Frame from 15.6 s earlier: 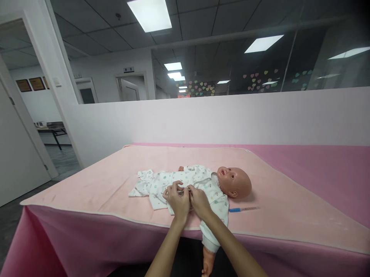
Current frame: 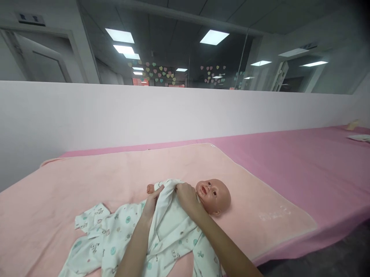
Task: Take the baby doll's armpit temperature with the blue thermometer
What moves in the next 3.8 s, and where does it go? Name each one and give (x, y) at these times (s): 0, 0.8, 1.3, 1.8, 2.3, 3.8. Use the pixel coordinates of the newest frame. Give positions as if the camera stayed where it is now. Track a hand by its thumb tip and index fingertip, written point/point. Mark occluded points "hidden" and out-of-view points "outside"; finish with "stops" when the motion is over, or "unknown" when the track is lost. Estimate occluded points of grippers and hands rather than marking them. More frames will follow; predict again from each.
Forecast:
white patterned baby onesie: (161, 229) (156, 222) (156, 226) (159, 224) (165, 227) (165, 227)
right hand: (180, 189)/(178, 194) (206, 234)/(200, 223) (208, 232)/(199, 228) (203, 208)/(198, 203) (219, 172)/(216, 172) (218, 177)/(210, 182)

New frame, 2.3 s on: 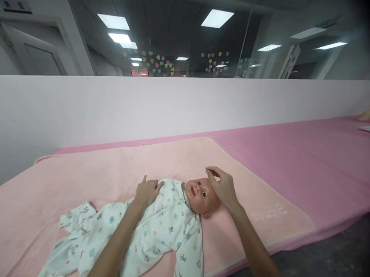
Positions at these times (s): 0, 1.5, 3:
right hand: (209, 171)/(206, 170) (208, 176)/(201, 181) (211, 176)/(203, 175)

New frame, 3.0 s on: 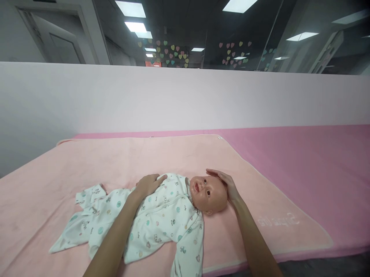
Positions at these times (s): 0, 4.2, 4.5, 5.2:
left hand: (165, 176)/(159, 185) (162, 177)/(163, 176) (162, 178)/(163, 176) (182, 194)/(184, 193)

